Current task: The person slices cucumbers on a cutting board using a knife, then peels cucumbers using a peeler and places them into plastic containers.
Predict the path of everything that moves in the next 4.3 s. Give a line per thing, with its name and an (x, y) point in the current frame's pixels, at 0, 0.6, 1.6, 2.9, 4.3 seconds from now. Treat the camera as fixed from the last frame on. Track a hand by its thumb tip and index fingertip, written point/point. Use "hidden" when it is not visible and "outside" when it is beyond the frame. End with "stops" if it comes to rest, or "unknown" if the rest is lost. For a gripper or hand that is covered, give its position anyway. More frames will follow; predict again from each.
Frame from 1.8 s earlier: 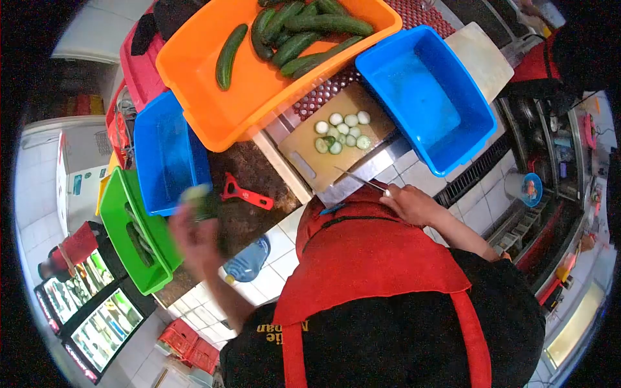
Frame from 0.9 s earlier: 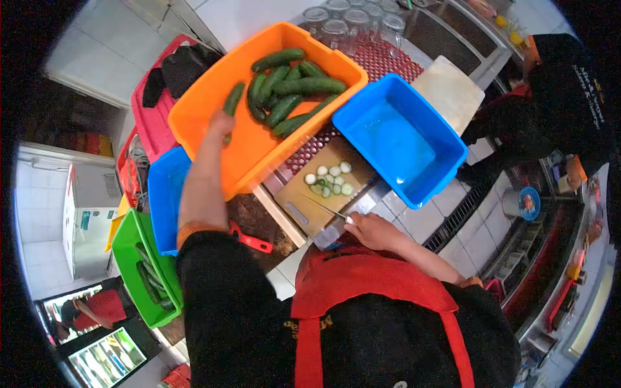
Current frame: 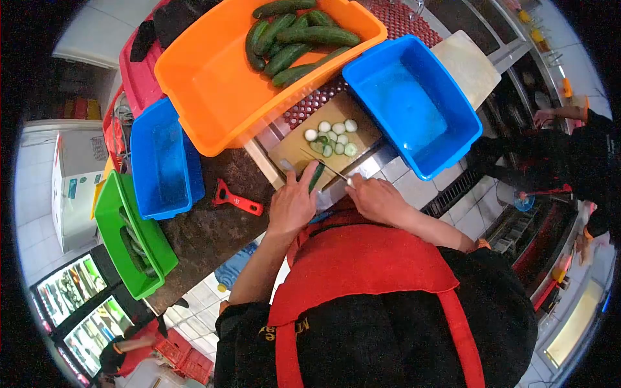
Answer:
kitchen knife: (332, 170) (352, 183) (333, 171) (339, 163) (322, 163)
slim green cucumber: (312, 181) (283, 192) (308, 179) hidden hidden
long green cucumber: (319, 36) (319, 36) (319, 36) (319, 36) (305, 181)
left hand: (314, 191)/(313, 163) (283, 191)/(264, 163) (313, 185)/(313, 161) (162, 90)/(154, 75) (311, 195)/(308, 165)
right hand: (350, 189)/(360, 185) (366, 202)/(375, 197) (348, 191)/(359, 187) (350, 179)/(355, 174) (339, 182)/(348, 174)

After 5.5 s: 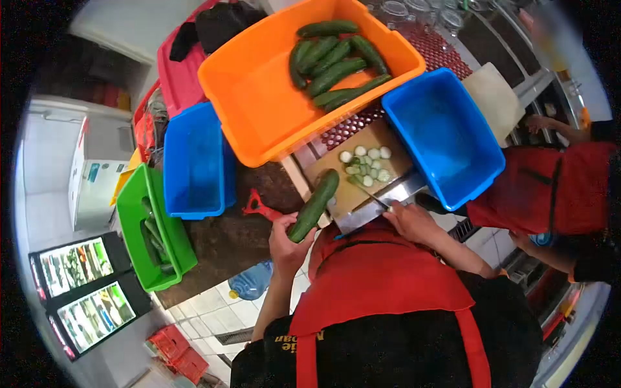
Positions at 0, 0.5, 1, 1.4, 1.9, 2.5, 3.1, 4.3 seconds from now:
kitchen knife: (373, 197) (360, 188) (364, 196) (367, 191) (363, 198) (385, 213) (370, 191) (364, 200)
long green cucumber: (313, 207) (330, 204) (330, 200) (334, 198) (336, 199) (269, 204) hidden hidden
curved dark green cucumber: (295, 65) (295, 65) (295, 65) (295, 65) (295, 65) (295, 65) (295, 65) (293, 128)
left hand: (313, 230)/(293, 216) (340, 210)/(342, 186) (339, 205)/(336, 183) (342, 205)/(338, 187) (344, 202)/(339, 183) (275, 208)/(260, 190) (211, 105)/(204, 87) (319, 152)/(293, 98)
right hand: (389, 213)/(399, 209) (371, 205)/(382, 203) (376, 213)/(387, 210) (374, 209)/(385, 205) (376, 214)/(387, 210) (396, 230)/(403, 218) (379, 206)/(386, 200) (370, 206)/(374, 209)

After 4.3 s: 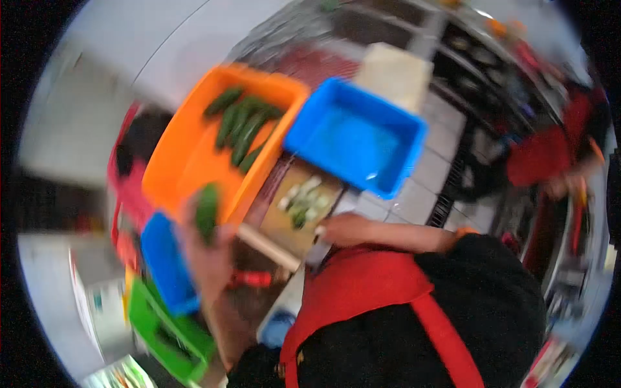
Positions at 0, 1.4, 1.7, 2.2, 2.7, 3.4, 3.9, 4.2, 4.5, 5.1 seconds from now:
curved dark green cucumber: (207, 213) (291, 250) (293, 248) (294, 244) (293, 245) (289, 256) (293, 246) (293, 245) (293, 245) (148, 336)
left hand: (231, 222)/(195, 193) (304, 246)/(291, 234) (307, 246)/(292, 234) (307, 243)/(294, 230) (307, 242)/(293, 230) (296, 277)/(277, 265) (305, 248)/(293, 230) (306, 249)/(293, 230) (305, 249)/(293, 230) (150, 329)/(137, 333)
right hand: (323, 234)/(330, 234) (331, 238)/(338, 228) (330, 233)/(337, 224) (334, 238)/(341, 228) (331, 237)/(338, 228) (337, 233)/(343, 223) (327, 236)/(335, 226) (337, 237)/(345, 228) (329, 238)/(337, 229) (337, 241)/(340, 230)

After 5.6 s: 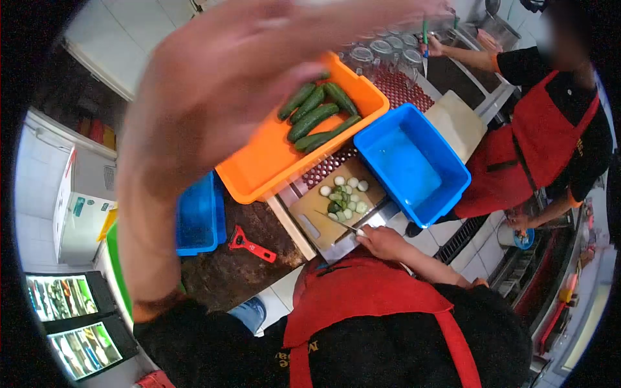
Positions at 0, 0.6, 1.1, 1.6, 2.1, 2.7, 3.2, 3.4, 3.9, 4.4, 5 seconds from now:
kitchen knife: (344, 226) (353, 236) (345, 223) (334, 220) (345, 228) (364, 237) (345, 225) (336, 224) (352, 225) (341, 230) (362, 240)
thick green cucumber: (308, 75) (313, 74) (305, 82) (318, 231) (321, 230) (296, 232) (317, 234) (317, 235) (320, 236) stops
left hand: (279, 56)/outside (308, 82)/(312, 66) (316, 99)/(299, 63) (324, 239)/(317, 219) (326, 237)/(322, 216) (298, 244)/(270, 221) (319, 245)/(319, 222) (320, 245)/(320, 220) (325, 244)/(316, 224) (325, 244)/(323, 222) (326, 242)/(320, 220)
right hand: (359, 240)/(365, 232) (365, 251)/(372, 246) (362, 239)/(366, 230) (351, 237)/(355, 228) (359, 242)/(366, 237) (379, 254)/(387, 250) (356, 240)/(366, 236) (351, 239)/(361, 237) (364, 239)/(374, 237) (357, 243)/(367, 239) (375, 255)/(378, 250)

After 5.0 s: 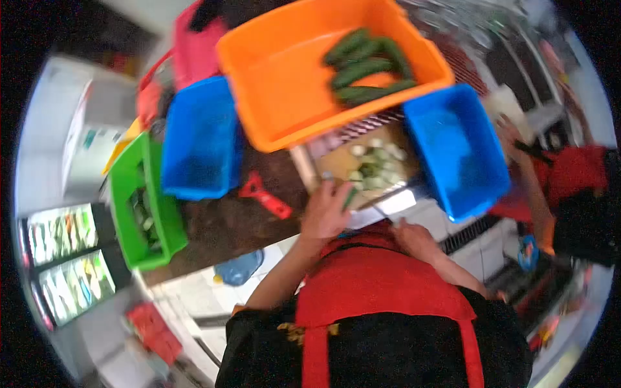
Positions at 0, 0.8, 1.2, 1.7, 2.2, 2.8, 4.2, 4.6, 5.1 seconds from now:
kitchen knife: (384, 214) (366, 193) (373, 205) (366, 201) (360, 188) (357, 191) (364, 197) (356, 191) (388, 209)
striped green cucumber: (345, 47) (345, 47) (349, 41) (354, 5) (339, 202) (343, 201) (343, 203) (344, 200) (216, 230)
left hand: (348, 209)/(347, 184) (217, 87)/(207, 67) (358, 46)/(344, 35) outside (344, 212)/(340, 188) (348, 209)/(345, 184) (344, 211)/(347, 186) (345, 209)/(349, 185) (212, 203)/(195, 181)
right hand: (394, 234)/(398, 229) (381, 214)/(388, 206) (384, 226)/(392, 222) (381, 219)/(388, 213) (373, 209)/(381, 202) (367, 208)/(372, 204) (377, 216)/(386, 213) (372, 215)/(376, 209) (402, 234)/(407, 227)

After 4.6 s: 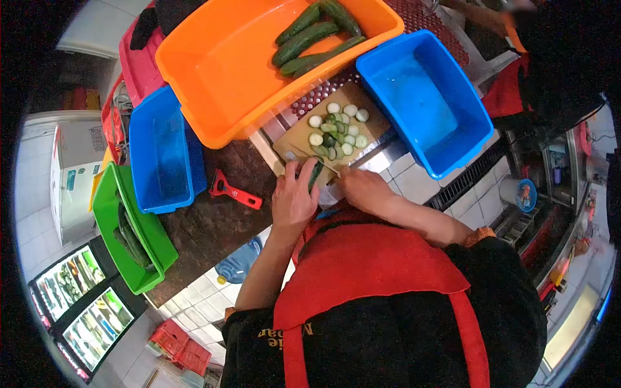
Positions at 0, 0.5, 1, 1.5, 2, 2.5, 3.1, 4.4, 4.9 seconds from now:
kitchen knife: (325, 164) (363, 176) (331, 177) (335, 174) (335, 176) (340, 172) (342, 155) (324, 161) (343, 165)
striped green cucumber: (312, 177) (173, 248) (112, 221) hidden hidden hidden hidden hidden hidden
dark green cucumber: (298, 23) (298, 23) (298, 23) (298, 23) (292, 19) (227, 127) (289, 201) (309, 173) (277, 185)
left hand: (315, 186)/(313, 160) (175, 214)/(155, 197) (108, 210)/(101, 210) (288, 40)/(280, 33) (277, 17)/(269, 10) (244, 107)/(204, 64) (300, 188)/(291, 162) (314, 182)/(312, 156) (273, 207)/(245, 186)
right hand: (347, 186)/(351, 178) (383, 201)/(388, 191) (349, 197)/(357, 189) (348, 193)/(350, 180) (351, 195)/(354, 186) (350, 188)/(348, 177) (358, 176)/(365, 167) (341, 177)/(348, 170) (361, 186)/(371, 181)

